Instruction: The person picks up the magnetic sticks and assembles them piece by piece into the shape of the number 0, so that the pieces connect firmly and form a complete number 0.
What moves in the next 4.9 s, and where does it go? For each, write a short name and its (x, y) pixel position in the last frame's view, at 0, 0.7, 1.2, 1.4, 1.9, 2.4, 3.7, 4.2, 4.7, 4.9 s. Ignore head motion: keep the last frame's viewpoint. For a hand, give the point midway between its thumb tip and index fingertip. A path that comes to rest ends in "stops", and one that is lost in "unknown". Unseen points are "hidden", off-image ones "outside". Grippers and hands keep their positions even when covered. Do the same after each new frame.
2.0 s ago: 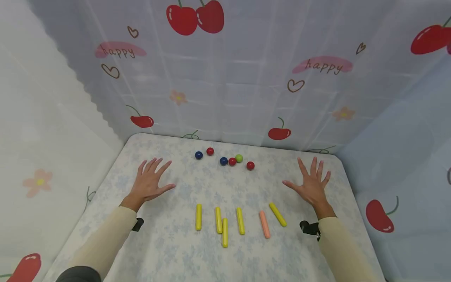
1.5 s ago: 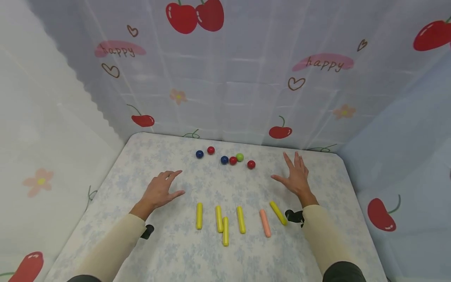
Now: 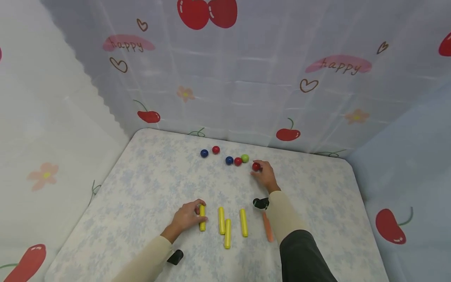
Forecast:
yellow magnetic stick: (202, 218) (200, 218) (200, 215) (200, 213) (200, 202) (206, 186) (221, 177) stops
red magnetic ball: (256, 167) (257, 168) (257, 168) (257, 168) (258, 169) (258, 168) (257, 168) (257, 168) (247, 172) (242, 174)
left hand: (209, 213) (207, 213) (204, 213) (203, 212) (203, 201) (208, 186) (223, 177) stops
right hand: (254, 167) (255, 168) (255, 168) (255, 168) (256, 168) (256, 168) (255, 168) (256, 168) (247, 171) (242, 174)

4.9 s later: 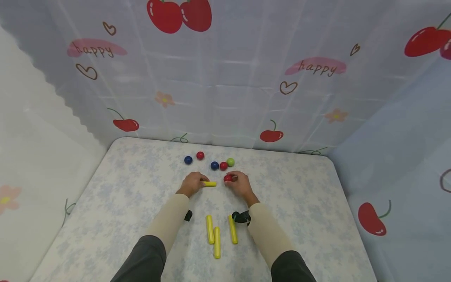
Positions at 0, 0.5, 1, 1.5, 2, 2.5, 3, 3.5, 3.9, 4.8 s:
blue magnetic ball: (188, 160) (188, 160) (188, 160) (188, 160) (188, 160) (188, 160) (189, 160) (188, 163) (187, 168) (189, 183)
left hand: (208, 183) (209, 183) (208, 183) (209, 183) (209, 183) (200, 171) (192, 160) (192, 164) (192, 170) (191, 181)

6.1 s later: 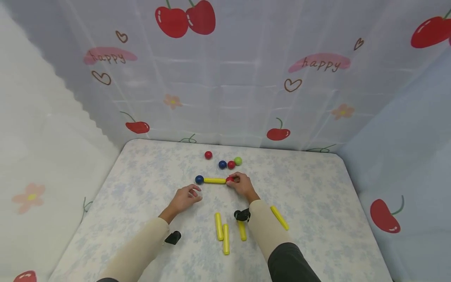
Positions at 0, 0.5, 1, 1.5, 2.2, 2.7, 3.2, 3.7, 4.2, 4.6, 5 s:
yellow magnetic stick: (219, 226) (219, 226) (216, 226) (200, 209) (187, 193) (191, 193) stops
left hand: (204, 195) (222, 214) (221, 218) (207, 201) (193, 186) (196, 186) (198, 187) (198, 188) (197, 187) (196, 175) (203, 163)

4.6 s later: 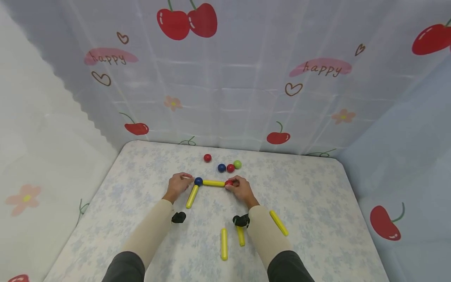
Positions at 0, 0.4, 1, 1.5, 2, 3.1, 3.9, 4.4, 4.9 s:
red magnetic ball: (207, 158) (207, 158) (207, 158) (202, 162) (196, 176) (188, 210) stops
left hand: (195, 178) (203, 165) (211, 161) (205, 163) (202, 178) (193, 212) (196, 212) stops

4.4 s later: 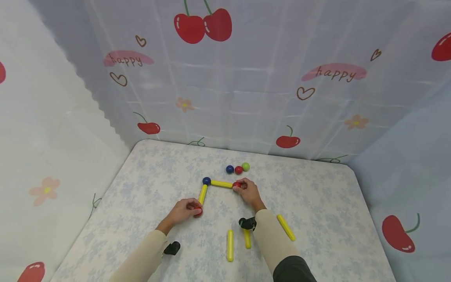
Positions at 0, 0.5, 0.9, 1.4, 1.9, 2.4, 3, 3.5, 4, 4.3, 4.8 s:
yellow magnetic stick: (230, 245) (230, 245) (230, 245) (230, 245) (230, 245) (224, 232) (202, 231) (195, 233) (196, 233) (192, 230) (192, 230)
right hand: (237, 185) (237, 183) (238, 196) (230, 224) (229, 232) (223, 220) (205, 220) (199, 221) (201, 221) (212, 211) (244, 179)

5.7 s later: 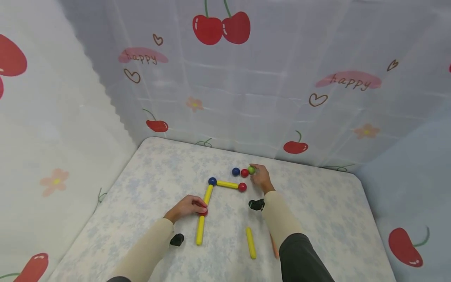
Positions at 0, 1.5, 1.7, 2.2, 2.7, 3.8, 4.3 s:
yellow magnetic stick: (200, 230) (200, 230) (200, 230) (200, 230) (200, 230) (200, 230) (204, 217)
green magnetic ball: (252, 170) (215, 228) (203, 241) (196, 247) (198, 251) (197, 249) (198, 245)
right hand: (253, 170) (216, 229) (205, 243) (197, 249) (199, 254) (198, 252) (198, 247)

